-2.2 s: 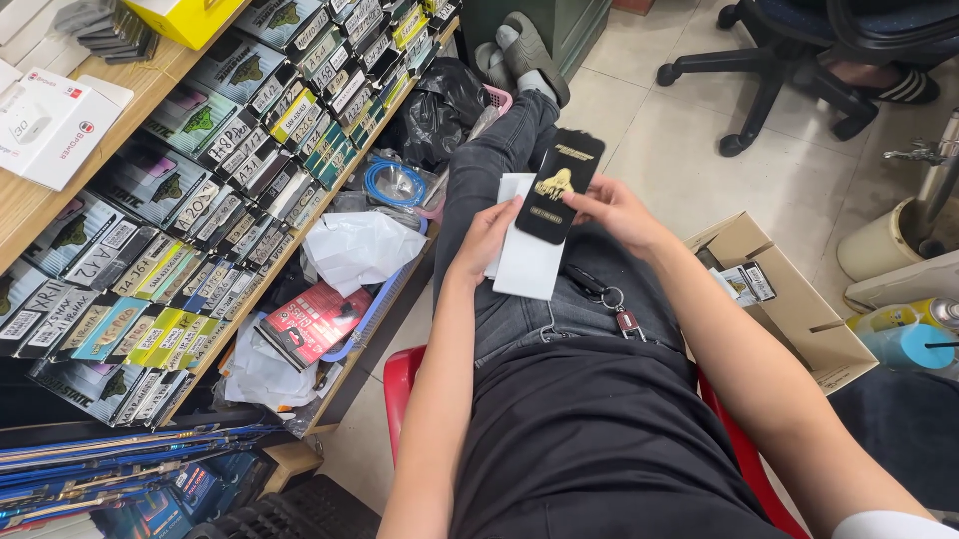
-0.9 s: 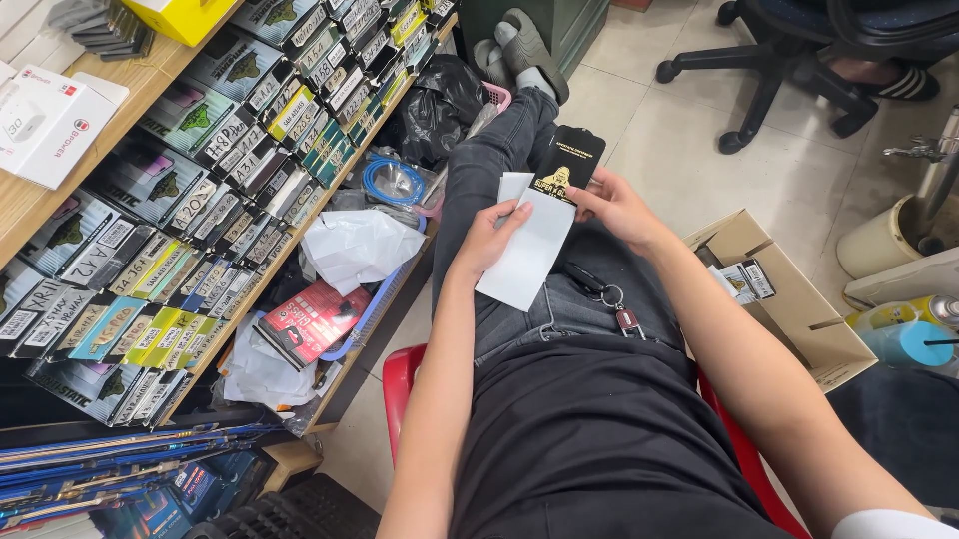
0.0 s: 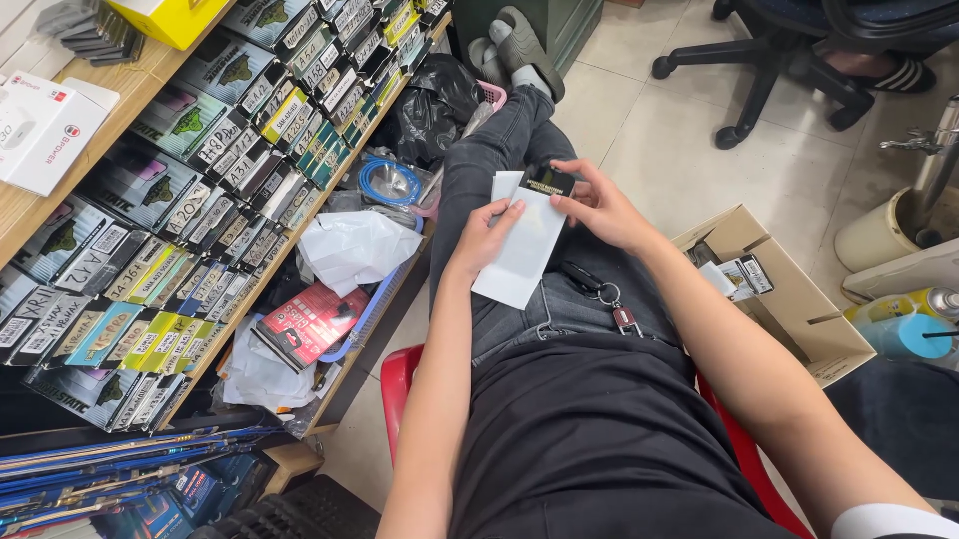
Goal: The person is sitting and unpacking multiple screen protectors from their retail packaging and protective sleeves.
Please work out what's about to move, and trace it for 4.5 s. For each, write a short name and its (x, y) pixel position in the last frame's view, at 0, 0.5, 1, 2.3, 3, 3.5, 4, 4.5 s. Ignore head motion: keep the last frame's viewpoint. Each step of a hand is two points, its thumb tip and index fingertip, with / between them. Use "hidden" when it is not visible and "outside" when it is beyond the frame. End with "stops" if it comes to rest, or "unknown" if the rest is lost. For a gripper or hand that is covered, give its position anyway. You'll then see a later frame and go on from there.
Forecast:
stack of white sleeved screen protectors: (505, 198) (511, 207) (523, 223) (519, 225) (505, 226) (508, 219) (510, 228) (514, 231)
white protective sleeve: (520, 249) (517, 251) (740, 181) hidden hidden hidden hidden hidden
left hand: (532, 204)/(535, 212) (530, 203)/(532, 212) (516, 193)/(539, 205) (516, 214)/(527, 190) (537, 213)/(533, 200) (541, 225)/(537, 213) (539, 218)/(536, 211) (533, 204)/(535, 202)
right hand: (556, 202)/(554, 169) (541, 213)/(540, 201) (792, 179)/(801, 173) (635, 136)/(627, 130) (574, 166)/(566, 168) (573, 177)/(570, 181) (592, 160)/(592, 168) (617, 140)/(615, 154)

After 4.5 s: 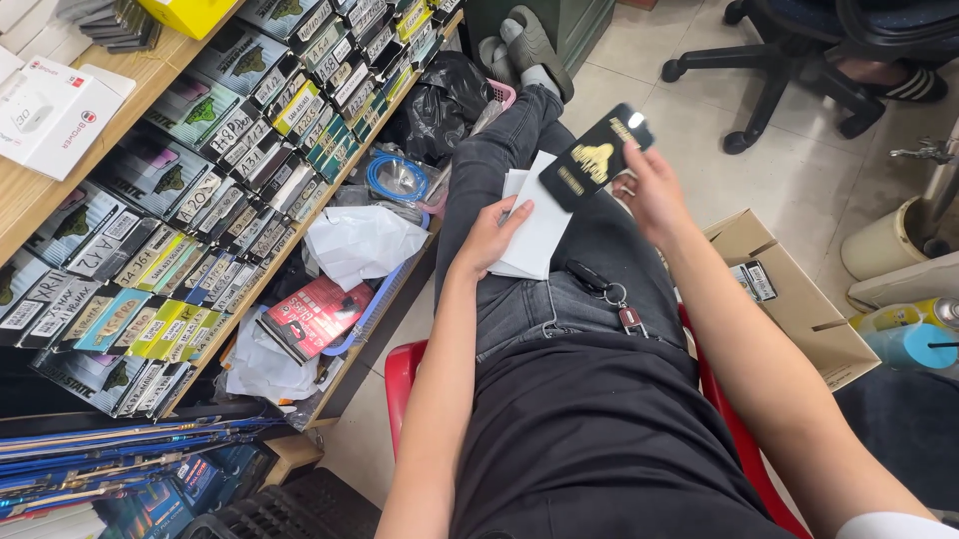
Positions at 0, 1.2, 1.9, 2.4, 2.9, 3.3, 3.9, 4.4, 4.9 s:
black screen protector with gold logo: (596, 157) (575, 179) (572, 179) (562, 165) (559, 162) (574, 176) (572, 178) (561, 164) (558, 162)
right hand: (626, 140)/(624, 154) (597, 161)/(599, 126) (580, 171)/(583, 132) (548, 231)/(526, 200) (577, 187)/(558, 175) (580, 179)/(589, 126) (586, 169)/(593, 128) (552, 221)/(532, 191) (580, 183)/(563, 163)

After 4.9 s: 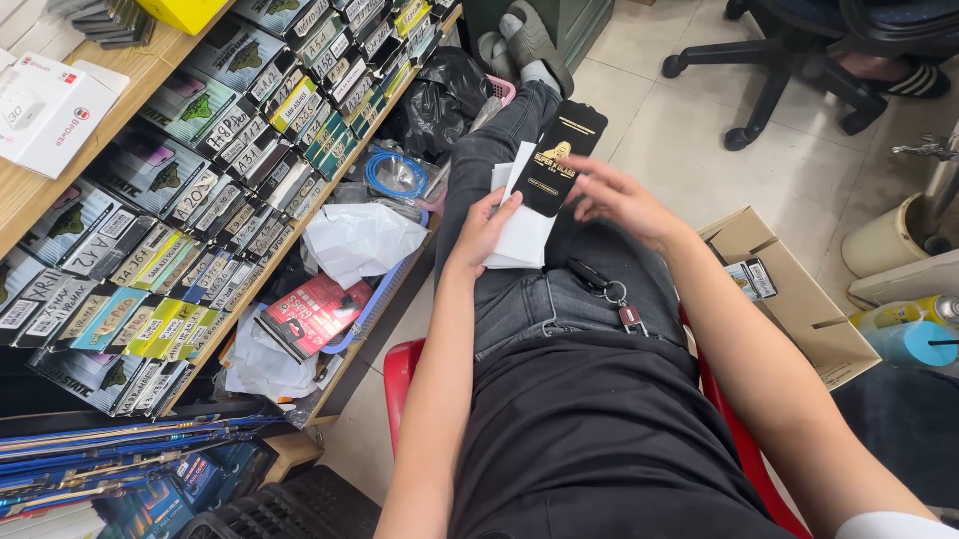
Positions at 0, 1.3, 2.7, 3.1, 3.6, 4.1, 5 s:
black screen protector with gold logo: (559, 159) (572, 173) (557, 159) (553, 155) (569, 169) stops
right hand: (581, 180)/(563, 159) (593, 161)/(606, 120) (557, 211)/(539, 181) (563, 210)/(544, 207) (570, 183)/(570, 131) (580, 170)/(577, 131) (576, 176)/(570, 137)

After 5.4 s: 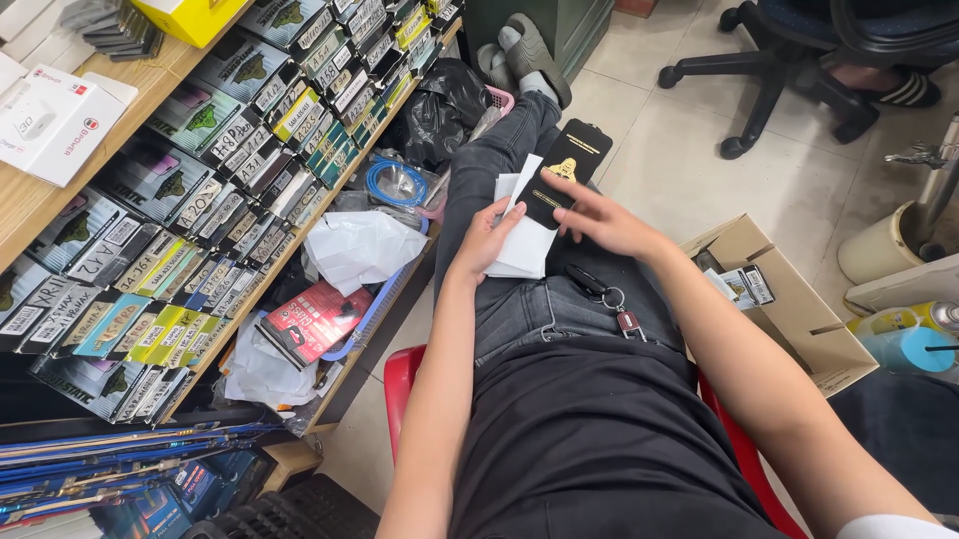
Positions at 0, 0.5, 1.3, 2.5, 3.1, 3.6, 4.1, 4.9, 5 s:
stack of white sleeved screen protectors: (517, 241) (516, 241) (514, 236) (520, 244) (521, 244) (521, 243) (521, 244) (535, 219) (539, 222)
black screen protector with gold logo: (563, 174) (564, 171) (551, 161) (574, 182) (574, 181) (573, 180) (572, 179) (572, 146) (574, 149)
white protective sleeve: (521, 219) (522, 218) (514, 214) (530, 224) (530, 224) (530, 223) (528, 222) (538, 200) (541, 203)
left hand: (536, 204)/(533, 200) (532, 203)/(533, 199) (519, 197)/(524, 195) (534, 212)/(535, 206) (540, 211)/(540, 206) (541, 209)/(540, 204) (543, 208)/(539, 203) (542, 182)/(552, 187) (544, 181)/(546, 189)
right hand: (558, 215)/(546, 175) (565, 197)/(548, 181) (558, 233)/(537, 218) (585, 174)/(592, 132) (562, 203)/(550, 173) (565, 201)/(553, 166) (567, 197)/(566, 147) (565, 205)/(543, 191) (568, 192)/(547, 178)

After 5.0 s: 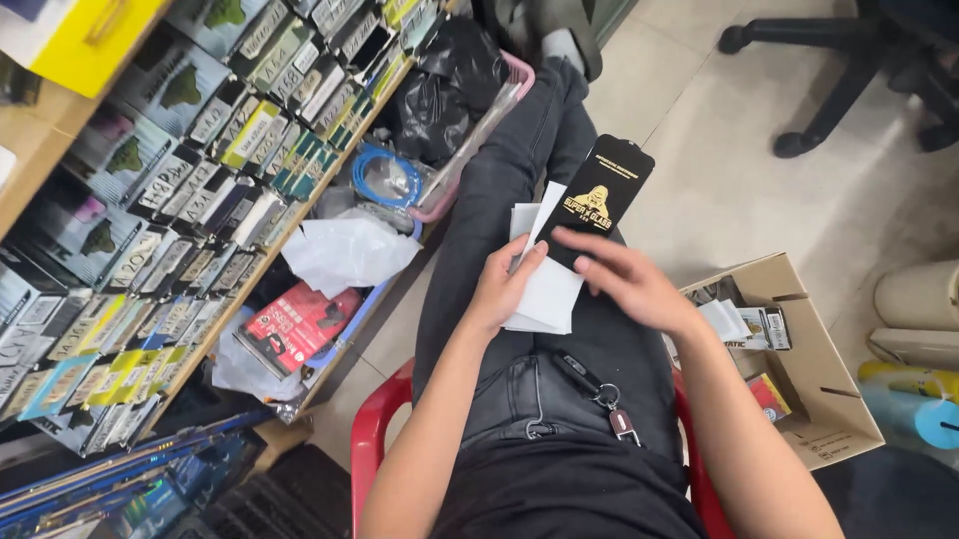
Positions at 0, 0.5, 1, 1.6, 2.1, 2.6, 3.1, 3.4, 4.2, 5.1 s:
stack of white sleeved screen protectors: (539, 287) (544, 303) (510, 301) (519, 274) (512, 267) (503, 260) (505, 272) (506, 299) (515, 288) (513, 286)
black screen protector with gold logo: (595, 202) (598, 218) (556, 263) (628, 187) (616, 208) (571, 237) (562, 246) (573, 230) hidden hidden
white protective sleeve: (545, 264) (557, 286) (535, 336) (535, 314) (536, 315) (526, 311) (524, 316) (539, 297) (713, 213) hidden
left hand: (551, 244)/(555, 240) (562, 274)/(563, 260) (520, 283)/(539, 266) (538, 285)/(542, 272) (539, 287)/(540, 274) (532, 280)/(534, 269) (540, 296)/(538, 277) (542, 296)/(539, 271) (522, 277)/(533, 268) (510, 275)/(527, 259)
right hand: (579, 263)/(556, 236) (604, 231)/(598, 211) (563, 268)/(557, 255) (626, 207)/(634, 203) (616, 229)/(622, 216) (571, 259)/(575, 236) (567, 277)/(610, 202) (574, 264)/(606, 205) (758, 215)/(773, 188) (773, 309)/(787, 308)

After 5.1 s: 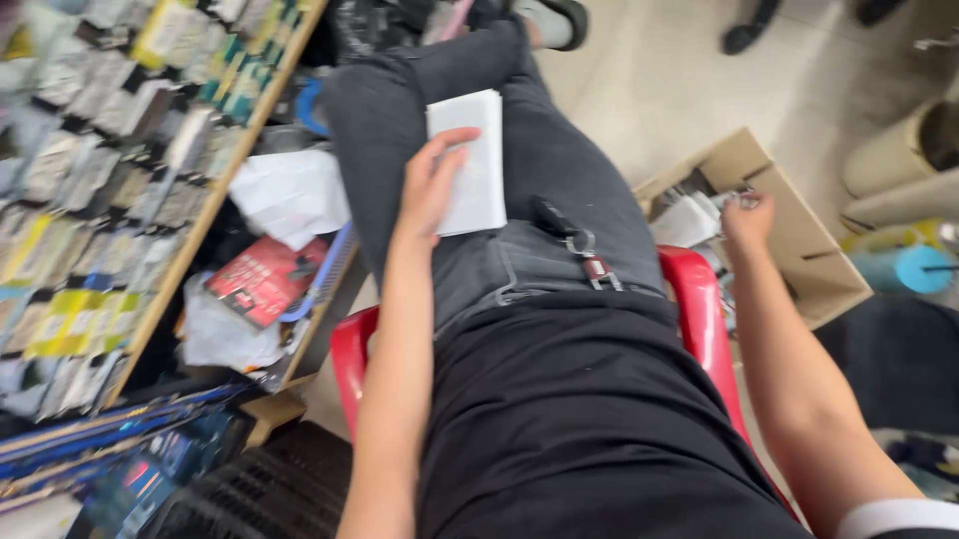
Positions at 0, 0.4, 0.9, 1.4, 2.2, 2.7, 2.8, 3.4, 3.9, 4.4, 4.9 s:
stack of white sleeved screen protectors: (468, 163) (458, 158) (447, 161) (454, 151) (457, 170) (461, 178) (461, 179) (450, 167) (455, 172) (457, 178) (446, 170)
black screen protector with gold logo: hidden hidden hidden hidden (582, 18) (512, 90) (513, 92) (478, 69) (493, 84) (502, 95) (478, 77)
white protective sleeve: hidden (472, 154) (482, 147) (483, 152) (478, 146) (467, 155) (468, 156) (446, 145) (457, 150) (462, 155) (444, 147)
left hand: (462, 151)/(476, 132) (468, 145)/(460, 111) (486, 138)/(473, 125) (490, 155)/(481, 136) (478, 145)/(473, 139) (473, 141)/(476, 136) (474, 143)/(477, 136) (444, 129)/(456, 125) (461, 135)/(467, 128) (469, 142)/(474, 134) (443, 126)/(456, 124)
right hand: (738, 195)/(752, 190) (516, 59)/(514, 47) (515, 83)/(507, 74) (505, 86)/(506, 92) outside/(610, 14) (532, 49)/(529, 62) (534, 56)/(546, 23) (475, 130)/(453, 120) (481, 118)/(467, 71) (524, 65)/(535, 5) (470, 167)/(444, 151)

